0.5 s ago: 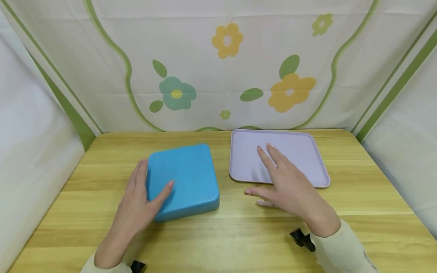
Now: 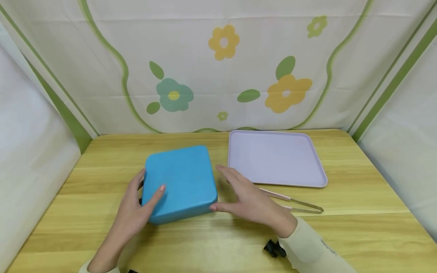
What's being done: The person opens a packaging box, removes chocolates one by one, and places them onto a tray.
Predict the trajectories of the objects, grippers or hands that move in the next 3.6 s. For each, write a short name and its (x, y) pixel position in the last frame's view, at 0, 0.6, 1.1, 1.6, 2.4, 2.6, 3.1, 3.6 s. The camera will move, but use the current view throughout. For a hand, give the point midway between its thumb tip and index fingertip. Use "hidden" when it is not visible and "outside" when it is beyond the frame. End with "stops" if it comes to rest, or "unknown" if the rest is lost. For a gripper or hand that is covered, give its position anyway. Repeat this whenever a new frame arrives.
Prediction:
blue square tin lid: (180, 180) (180, 181) (179, 180) (179, 181) (178, 180) (178, 180) (177, 177) (174, 162)
left hand: (151, 177) (151, 184) (152, 193) (152, 193) (151, 192) (151, 192) (148, 190) (142, 175)
right hand: (212, 186) (206, 187) (206, 187) (206, 188) (207, 187) (207, 187) (205, 183) (203, 161)

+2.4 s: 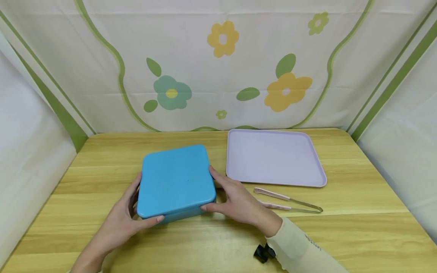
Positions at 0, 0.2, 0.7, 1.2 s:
blue square tin lid: (176, 180) (176, 180) (175, 177) (171, 162)
left hand: (148, 193) (148, 192) (145, 190) (139, 174)
right hand: (205, 187) (205, 187) (204, 183) (202, 161)

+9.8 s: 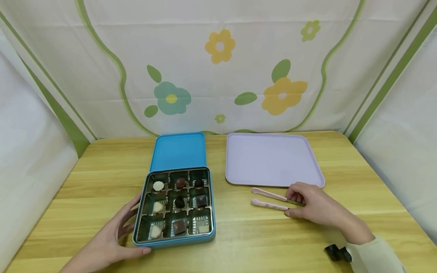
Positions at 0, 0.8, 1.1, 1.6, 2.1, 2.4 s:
pink-tipped metal tongs: (285, 203) (277, 201) (266, 190) (243, 173) (227, 174) (221, 174)
right hand: (286, 210) (278, 208) (268, 197) (246, 179) (228, 178) (220, 177)

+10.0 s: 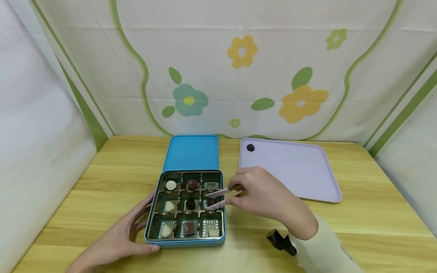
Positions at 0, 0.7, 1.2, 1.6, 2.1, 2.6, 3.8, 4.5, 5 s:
pink-tipped metal tongs: (228, 196) (236, 195) (238, 194) (240, 194) (248, 183) (269, 164) (276, 163) (278, 161) (271, 160)
square dark chocolate: (212, 202) (211, 200) (211, 198) (212, 196) (217, 182) (244, 162) (252, 160) stops
right hand: (229, 200) (237, 197) (239, 195) (241, 195) (251, 185) (272, 167) (280, 165) (282, 163) (275, 161)

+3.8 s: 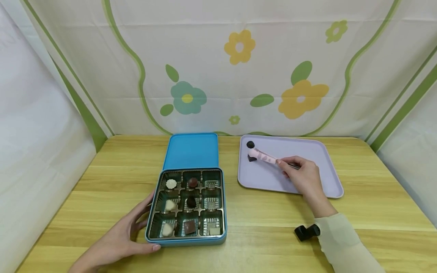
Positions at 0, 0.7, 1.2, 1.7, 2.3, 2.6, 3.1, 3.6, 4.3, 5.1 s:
pink-tipped metal tongs: (276, 160) (278, 158) (271, 157) (257, 175) (247, 207) (233, 212) (236, 206) (239, 202) (245, 194) (261, 185)
square white chocolate: (215, 231) (215, 231) (215, 231) (215, 231) (215, 231) (214, 230) (212, 228) (211, 225) (212, 213) (222, 195)
right hand: (280, 161) (282, 160) (275, 158) (262, 176) (248, 209) (233, 218) (237, 210) (242, 205) (248, 195) (265, 186)

